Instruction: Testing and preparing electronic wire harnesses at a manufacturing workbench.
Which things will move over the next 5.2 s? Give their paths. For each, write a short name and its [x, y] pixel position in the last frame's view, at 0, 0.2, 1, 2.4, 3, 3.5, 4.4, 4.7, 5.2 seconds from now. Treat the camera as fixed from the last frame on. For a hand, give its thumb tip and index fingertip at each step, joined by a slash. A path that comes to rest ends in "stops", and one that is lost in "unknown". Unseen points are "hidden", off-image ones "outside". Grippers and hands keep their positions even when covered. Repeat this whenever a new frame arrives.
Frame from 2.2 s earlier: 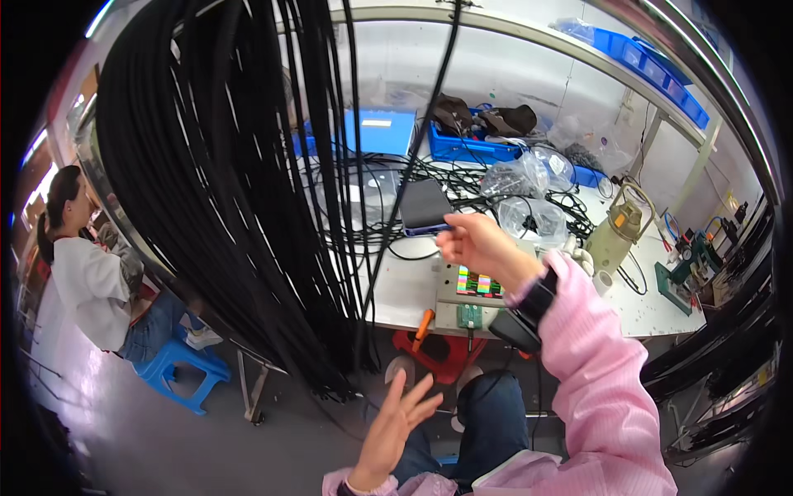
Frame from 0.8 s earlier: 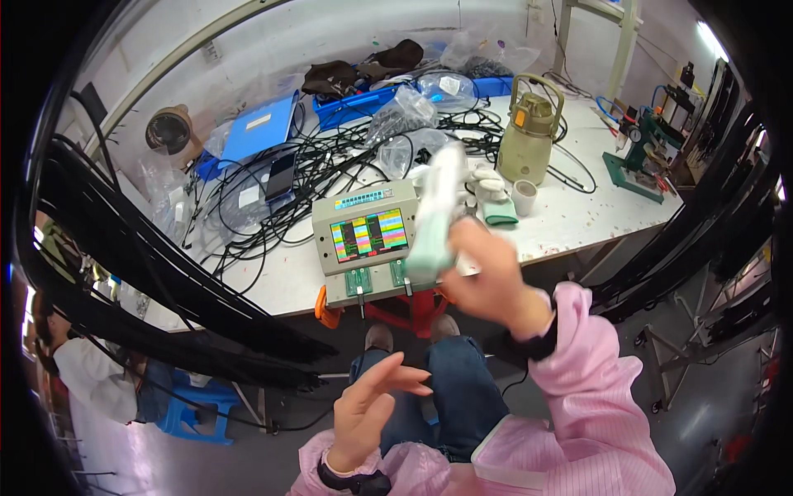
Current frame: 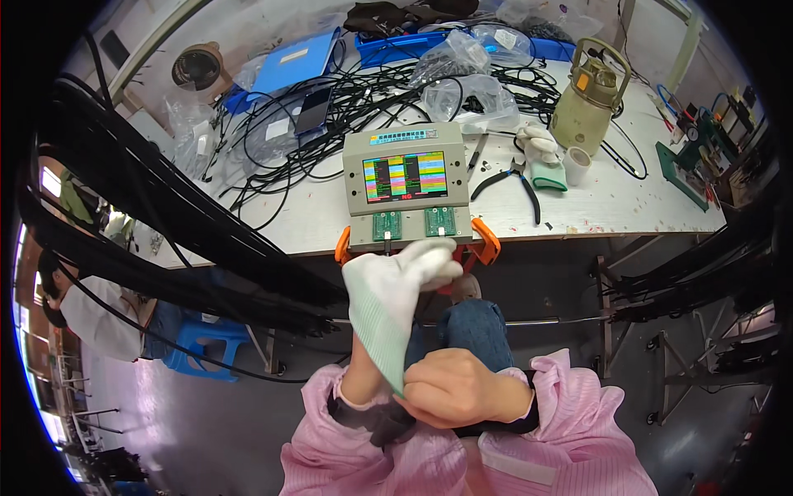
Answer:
white glove with green cuff: [541, 156] [541, 156] [541, 156] [542, 147] [623, 281] [508, 381] [410, 331] [433, 320] [450, 312]
left hand: [435, 283]/[443, 271] [429, 284]/[445, 254] [362, 363]/[370, 323] [247, 371]/[224, 321] [441, 303]/[400, 239] [397, 279]/[400, 264] [418, 390]/[405, 381] [454, 416]/[446, 408] [454, 416]/[444, 408]
right hand: [404, 395]/[421, 395] [403, 411]/[417, 404] [661, 450]/[659, 440] [562, 170]/[565, 168] [674, 270]/[658, 253] [545, 374]/[537, 371] [415, 360]/[396, 331] [399, 312]/[384, 297] [418, 291]/[417, 228]

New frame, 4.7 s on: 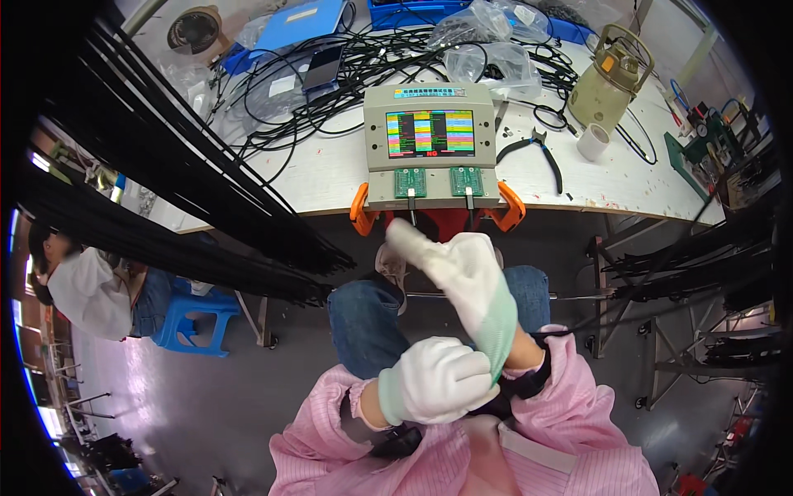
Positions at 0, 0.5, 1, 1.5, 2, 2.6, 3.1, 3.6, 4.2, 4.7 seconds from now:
black cable with connectors: hidden hidden hidden hidden hidden hidden hidden hidden [142, 81] [240, 38]
white glove with green cuff: [471, 283] [496, 273] [491, 259] [482, 253] hidden hidden hidden hidden hidden hidden
left hand: [484, 388]/[478, 379] [484, 387]/[475, 379] [470, 369]/[455, 361] [498, 332]/[492, 317] [490, 355]/[459, 286] [375, 417]/[383, 384] outside/[396, 417] [347, 480]/[324, 379] unknown
right hand: [430, 275]/[411, 258] [458, 250]/[459, 183] [440, 252]/[448, 195] [428, 262]/[433, 206] [454, 356]/[444, 375] [416, 467]/[383, 436] outside/[368, 469] [482, 419]/[524, 358] [521, 330]/[541, 348] [476, 343]/[505, 355]

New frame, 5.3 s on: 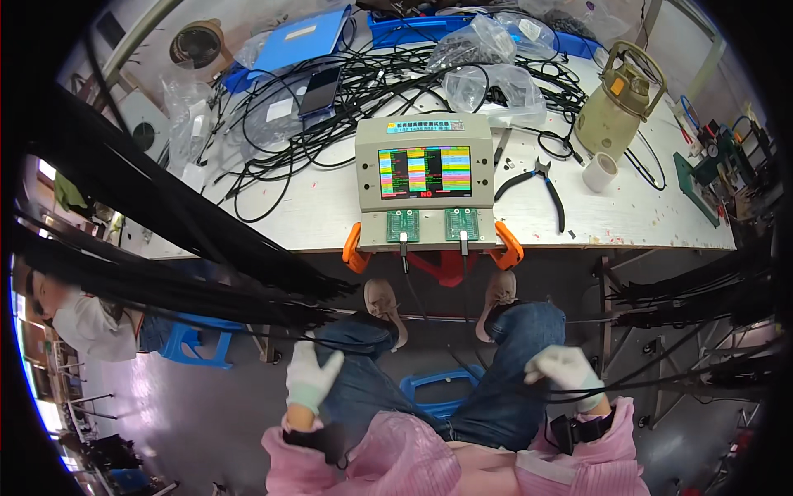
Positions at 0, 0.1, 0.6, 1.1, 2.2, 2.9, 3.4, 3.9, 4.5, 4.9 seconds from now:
clear plastic bag of connectors: [473, 45] [473, 45] [473, 45] [473, 45] [469, 52] [351, 96] [354, 99] [331, 117] [314, 133] [314, 133]
black cable with connectors: [466, 273] [466, 273] [463, 285] [464, 305] [431, 353] [437, 359] [439, 371] [416, 351] [492, 408] [480, 378]
left hand: [325, 345]/[314, 334] [334, 365]/[322, 352] [393, 260]/[412, 262] [409, 271]/[426, 284] [408, 267]/[419, 292] [409, 308]/[422, 310] [410, 312]/[421, 290] [379, 293]/[389, 274] [393, 204]/[392, 187] [347, 187]/[342, 179]
right hand: [534, 372]/[528, 379] [540, 338]/[527, 345] [473, 249]/[454, 265] [465, 253]/[451, 269] [485, 43]/[497, 41] [356, 65]/[354, 61] [377, 93]/[386, 63] [357, 138]/[347, 116] [385, 110]/[373, 98] [463, 261]/[434, 227]

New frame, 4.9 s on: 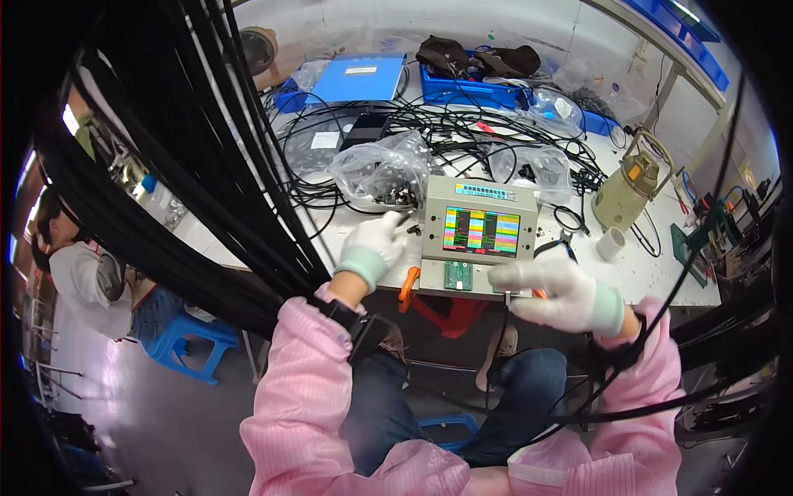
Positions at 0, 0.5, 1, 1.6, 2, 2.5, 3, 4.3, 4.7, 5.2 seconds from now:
clear plastic bag of connectors: [383, 174] [383, 174] [390, 172] [380, 169] [392, 160] [394, 163] [382, 167] [382, 183] [398, 184] [384, 197]
black cable with connectors: [496, 415] [490, 372] [513, 359] [515, 349] [516, 356] [517, 376] [514, 380] [509, 424] [523, 400] [555, 394]
left hand: [398, 230]/[392, 221] [414, 233]/[404, 228] [377, 181]/[371, 171] [389, 207]/[384, 202] [391, 163]/[386, 155] [401, 172]/[390, 168] [385, 205]/[376, 197] [395, 233]/[386, 223] [389, 201]/[377, 193] [389, 206]/[375, 207]
right hand: [519, 307]/[497, 278] [537, 329]/[519, 305] [543, 333]/[526, 311] [542, 331]/[527, 311] unknown

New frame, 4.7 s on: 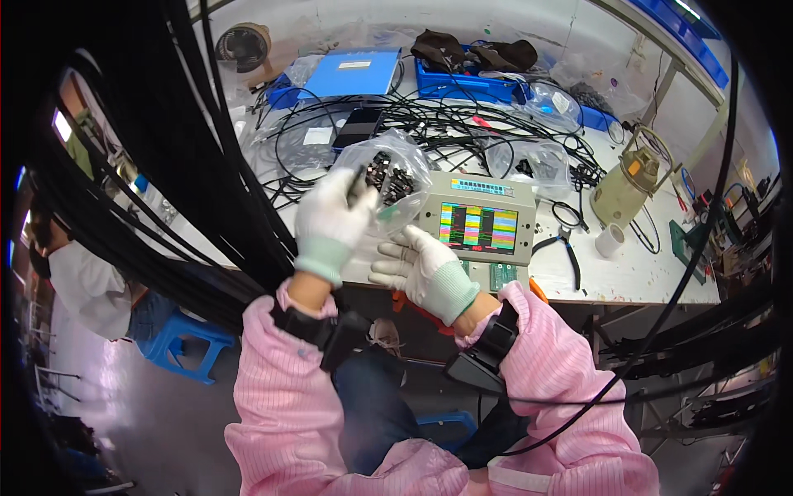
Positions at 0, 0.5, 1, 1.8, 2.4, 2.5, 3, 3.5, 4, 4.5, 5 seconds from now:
clear plastic bag of connectors: [388, 181] [373, 197] stops
black and blue cutting pliers: [559, 244] [548, 244] [550, 243] [504, 269] [448, 297] [428, 291] [411, 285] [397, 266] [406, 239] [563, 264] [576, 269]
black cable with connectors: [520, 401] [553, 392] [504, 369] [480, 413] [518, 432] [532, 443] [484, 462] [500, 447] [486, 425] [521, 448] [555, 314]
left hand: [378, 199]/[366, 191] [379, 204]/[366, 205] [354, 216]/[347, 217] [362, 256]/[365, 233] [339, 266]/[340, 258] [354, 266]/[352, 261] [366, 272]/[370, 262] [353, 253]/[354, 240] [336, 246]/[340, 239] [473, 340]/[470, 275] [533, 353]/[532, 286]
right hand: [407, 228]/[387, 234] [547, 247]/[552, 236] [539, 257]/[557, 245] [583, 262]/[587, 244] [448, 332]/[429, 291] [437, 324]/[421, 288] [418, 316]/[402, 290] [409, 296]/[398, 276] [423, 244]/[403, 255] [574, 274]/[575, 259] [542, 321]/[534, 338]

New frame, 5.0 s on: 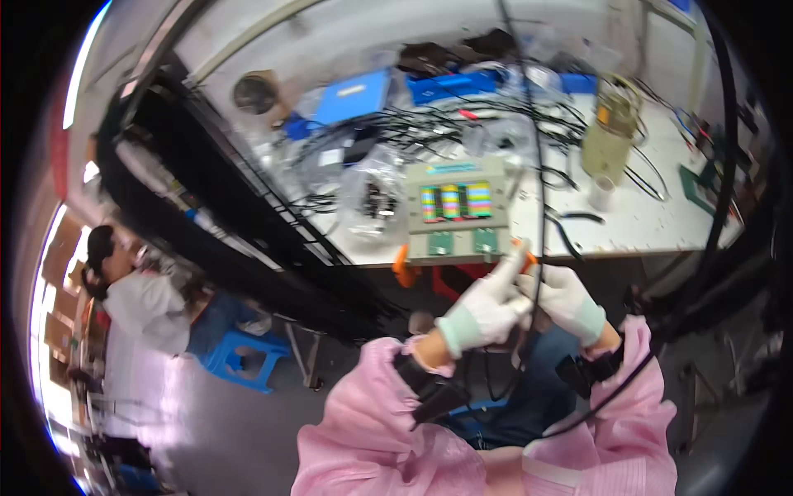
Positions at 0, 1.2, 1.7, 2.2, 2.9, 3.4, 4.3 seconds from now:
black cable with connectors: [539, 267] [633, 433] [668, 140] outside hidden [256, 94] [468, 138]
left hand: [519, 304]/[513, 244] [661, 404]/[623, 392] [541, 11]/[511, 35] [535, 34]/[524, 0] unknown

